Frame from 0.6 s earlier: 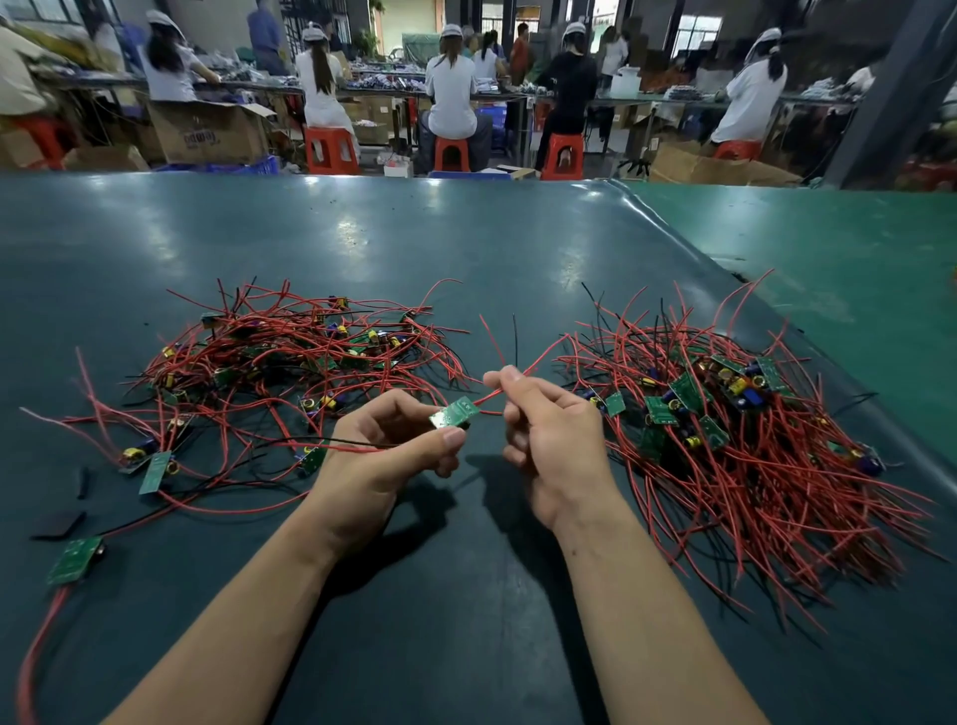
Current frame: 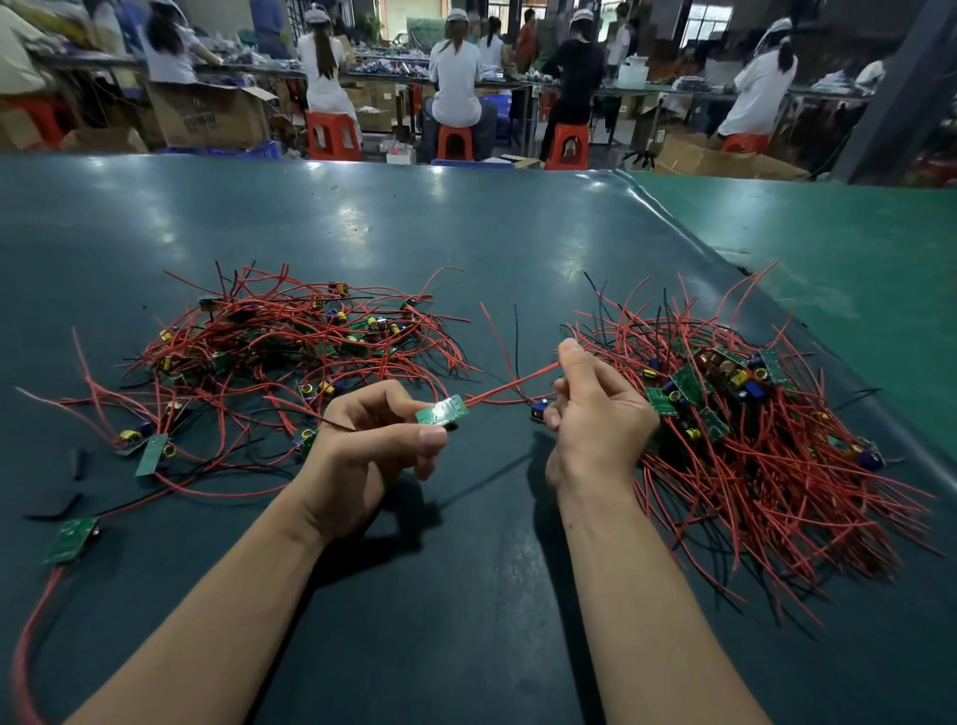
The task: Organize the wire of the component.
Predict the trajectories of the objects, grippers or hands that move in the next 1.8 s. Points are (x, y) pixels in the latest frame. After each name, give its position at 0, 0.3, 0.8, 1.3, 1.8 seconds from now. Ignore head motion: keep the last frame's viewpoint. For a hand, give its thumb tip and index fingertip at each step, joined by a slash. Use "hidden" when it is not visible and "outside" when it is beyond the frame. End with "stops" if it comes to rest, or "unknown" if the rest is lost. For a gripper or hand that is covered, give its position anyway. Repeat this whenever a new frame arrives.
small green circuit board with red wires: (443, 413) (437, 411) (438, 401) (409, 392) (435, 389)
left hand: (441, 450)/(412, 428) (439, 456)/(404, 425) (439, 431)/(400, 420) (404, 372)/(434, 405) (387, 340)/(391, 421)
right hand: (565, 345)/(561, 359) (550, 347)/(546, 340) (510, 352)/(506, 359) (390, 418)/(384, 394) (406, 388)/(433, 416)

